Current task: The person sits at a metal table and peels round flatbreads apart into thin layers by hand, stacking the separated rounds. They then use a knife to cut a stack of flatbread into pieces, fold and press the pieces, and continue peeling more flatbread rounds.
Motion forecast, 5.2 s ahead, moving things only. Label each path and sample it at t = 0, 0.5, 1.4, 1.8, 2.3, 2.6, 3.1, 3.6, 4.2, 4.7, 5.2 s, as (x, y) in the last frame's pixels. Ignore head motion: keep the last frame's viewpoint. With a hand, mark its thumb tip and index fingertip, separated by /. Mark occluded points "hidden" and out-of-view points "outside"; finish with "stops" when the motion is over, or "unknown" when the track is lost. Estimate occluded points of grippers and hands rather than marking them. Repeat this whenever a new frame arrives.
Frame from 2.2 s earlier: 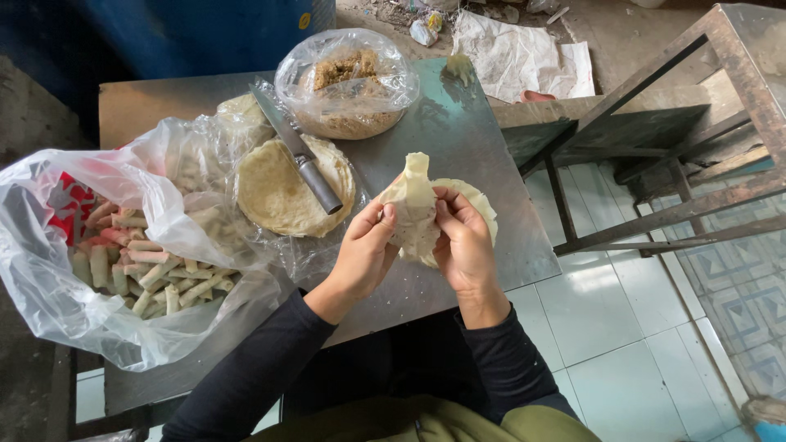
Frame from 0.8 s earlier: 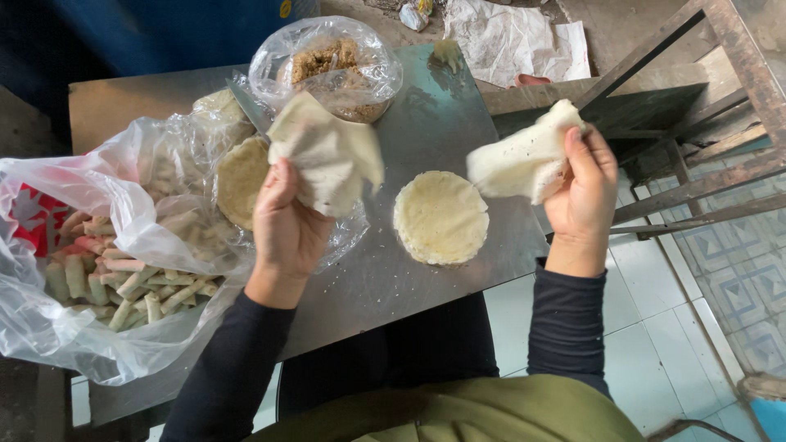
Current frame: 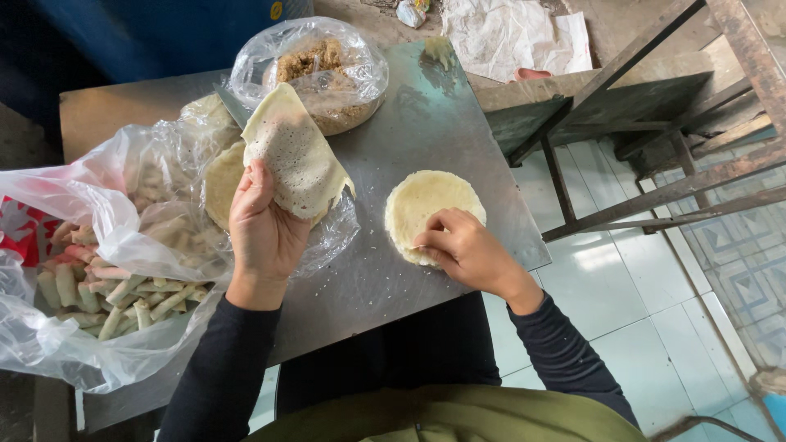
kitchen knife with metal handle: (233, 106) (233, 106) (233, 106) (233, 106) (257, 139) (460, 206) (472, 235) (465, 225) (463, 206) (465, 212) (461, 207)
thin round flatbread sheet: (296, 153) (442, 188) (435, 216) (422, 224) hidden hidden hidden hidden hidden hidden hidden
left hand: (254, 161)/(277, 134) (402, 176)/(431, 168) (404, 200)/(392, 198) (379, 195)/(362, 166) (193, 328)/(133, 331) (388, 232)/(404, 204) (395, 225)/(460, 194) (392, 228)/(460, 195) (397, 226)/(464, 191) (396, 230)/(463, 192) (399, 224)/(463, 190)
right hand: (425, 253)/(420, 245) (492, 184)/(461, 156) (458, 205)/(470, 201) (422, 193)/(433, 170) (287, 175)/(291, 145) (479, 237)/(479, 197) (472, 267)/(468, 228) (464, 269)/(459, 227) (464, 261)/(458, 218) (469, 270)/(462, 228) (461, 259)/(456, 216)

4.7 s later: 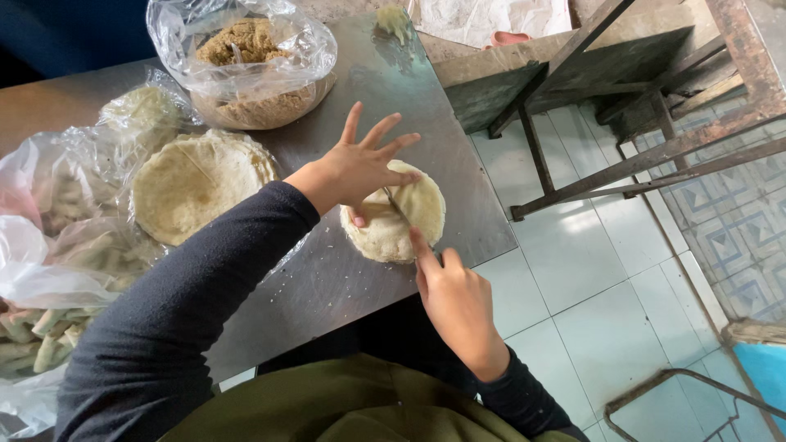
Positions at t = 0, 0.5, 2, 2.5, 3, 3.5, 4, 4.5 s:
kitchen knife with metal handle: (404, 217) (399, 211) (410, 237) (437, 290) (426, 264) (396, 218) (426, 268) (442, 261)
right hand: (423, 269)/(412, 227) (414, 258)/(405, 214) (426, 285)/(419, 246) (461, 343)/(453, 304) (445, 312)/(439, 271) (410, 256)/(401, 220) (447, 318)/(437, 278) (460, 309)/(454, 270)

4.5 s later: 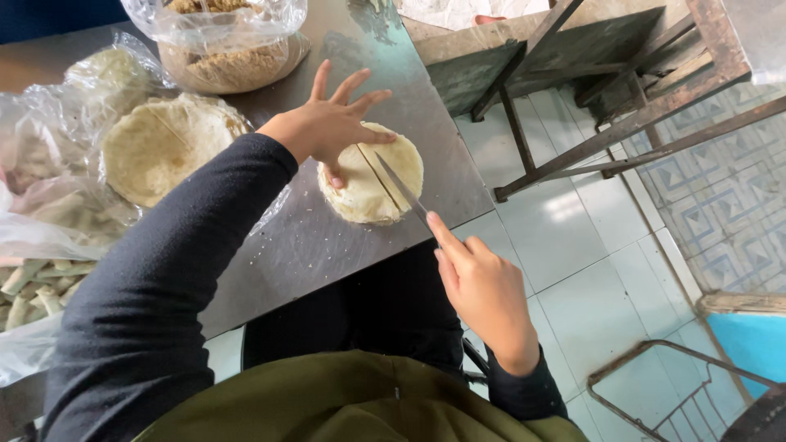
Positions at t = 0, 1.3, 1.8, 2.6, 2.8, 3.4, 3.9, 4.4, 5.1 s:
kitchen knife with metal handle: (416, 204) (415, 229) (427, 224) (373, 169) (380, 177) (445, 276) (436, 254) (422, 237) (465, 274)
left hand: (327, 196)/(393, 144) (325, 195)/(395, 146) (326, 196)/(394, 146) (329, 192)/(393, 144) (329, 193)/(393, 145) (324, 194)/(395, 142) (328, 193)/(393, 144) (329, 196)/(397, 143) (333, 197)/(390, 122)
right hand: (437, 254)/(429, 214) (441, 285)/(429, 246) (454, 279)/(443, 240) (388, 209)/(378, 170) (397, 218)/(386, 181) (476, 332)/(462, 285) (461, 301)/(451, 264) (446, 286)/(437, 247) (491, 314)/(485, 273)

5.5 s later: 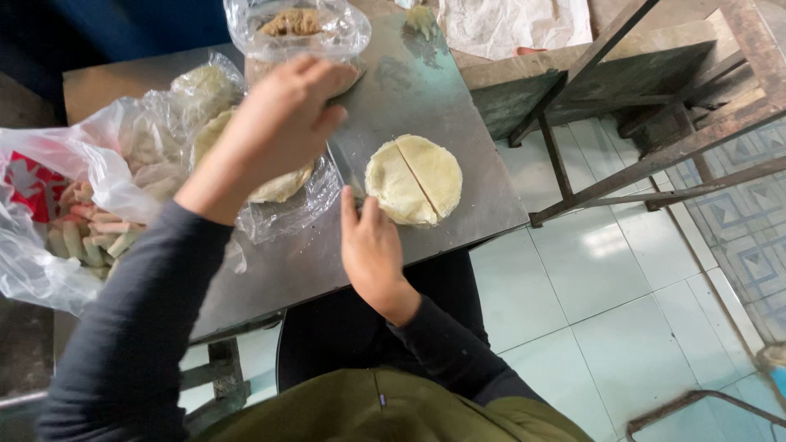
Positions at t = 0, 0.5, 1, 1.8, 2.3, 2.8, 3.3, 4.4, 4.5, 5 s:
small pale stack of peeled flatbreads: (414, 180) (415, 184) (414, 183) (416, 183) (439, 163) (404, 190) (404, 190) (402, 189) (402, 190) (408, 193)
left hand: (342, 111)/(347, 71) (432, 156)/(424, 134) (425, 169)/(415, 131) (432, 168)/(429, 136) (437, 160)/(424, 145) (441, 208)/(381, 188) (446, 207)/(382, 184) (436, 210)/(370, 188) (433, 208)/(366, 188) (418, 197)/(358, 160)
right hand: (354, 225)/(347, 185) (456, 188)/(476, 179) (436, 193)/(460, 184) (435, 168)/(436, 159) (470, 140)/(458, 125) (408, 172)/(389, 164) (400, 174)/(378, 160) (397, 172)/(374, 151) (400, 175)/(375, 155) (401, 179)/(379, 166)

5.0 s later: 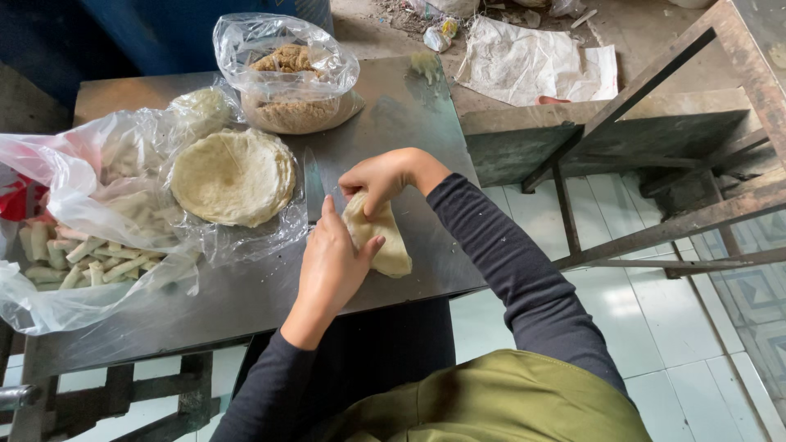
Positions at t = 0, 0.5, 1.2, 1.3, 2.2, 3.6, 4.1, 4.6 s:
kitchen knife with metal handle: (314, 200) (314, 200) (314, 200) (314, 200) (301, 219) (401, 210) (404, 210) (401, 198)
small pale stack of peeled flatbreads: (377, 235) (398, 217) (412, 188) (410, 188) (403, 202) stops
left hand: (380, 241)/(324, 197) (411, 237)/(381, 208) (387, 209)/(381, 178) (381, 204)/(381, 173) (276, 139)/(253, 120) (358, 217)/(418, 198) (365, 212)/(420, 197) (369, 212)/(420, 196)
right hand: (370, 220)/(352, 204) (417, 206)/(400, 191) (426, 207)/(429, 185) (429, 202)/(424, 179) (273, 264)/(298, 217) (403, 257)/(405, 213) (404, 256)/(408, 211) (401, 242)/(403, 198)

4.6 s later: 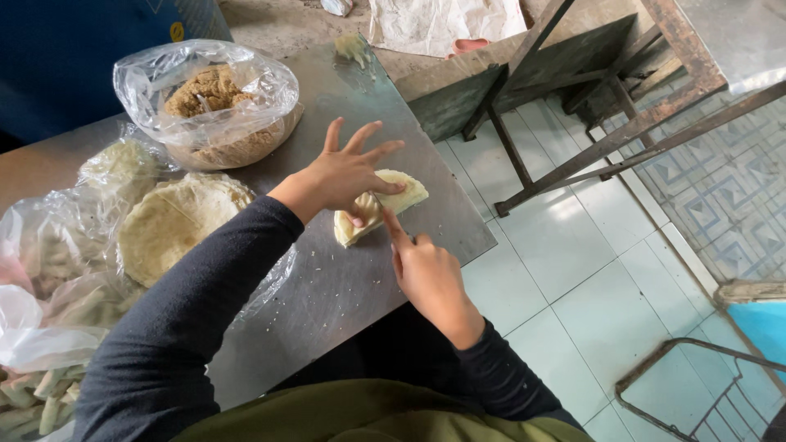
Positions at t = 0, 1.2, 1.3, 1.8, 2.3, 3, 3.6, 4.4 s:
kitchen knife with metal handle: (382, 205) (378, 205) (387, 219) (411, 248) (349, 286) (344, 278) stops
small pale stack of peeled flatbreads: (381, 204) (381, 204) (381, 204) (381, 204) (381, 204) (372, 205) (379, 202) (354, 215)
left hand: (354, 229)/(400, 198) (352, 232)/(404, 199) (351, 231)/(403, 197) (351, 238)/(404, 203) (403, 155)/(421, 122) (367, 223)/(337, 212) (361, 204)/(356, 200) (330, 180)/(352, 195)
right hand: (399, 253)/(389, 209) (397, 259)/(390, 217) (406, 270)/(398, 229) (439, 308)/(428, 266) (409, 324)/(353, 311) (383, 215)/(389, 181) (396, 213)/(381, 197) (358, 237)/(338, 221)

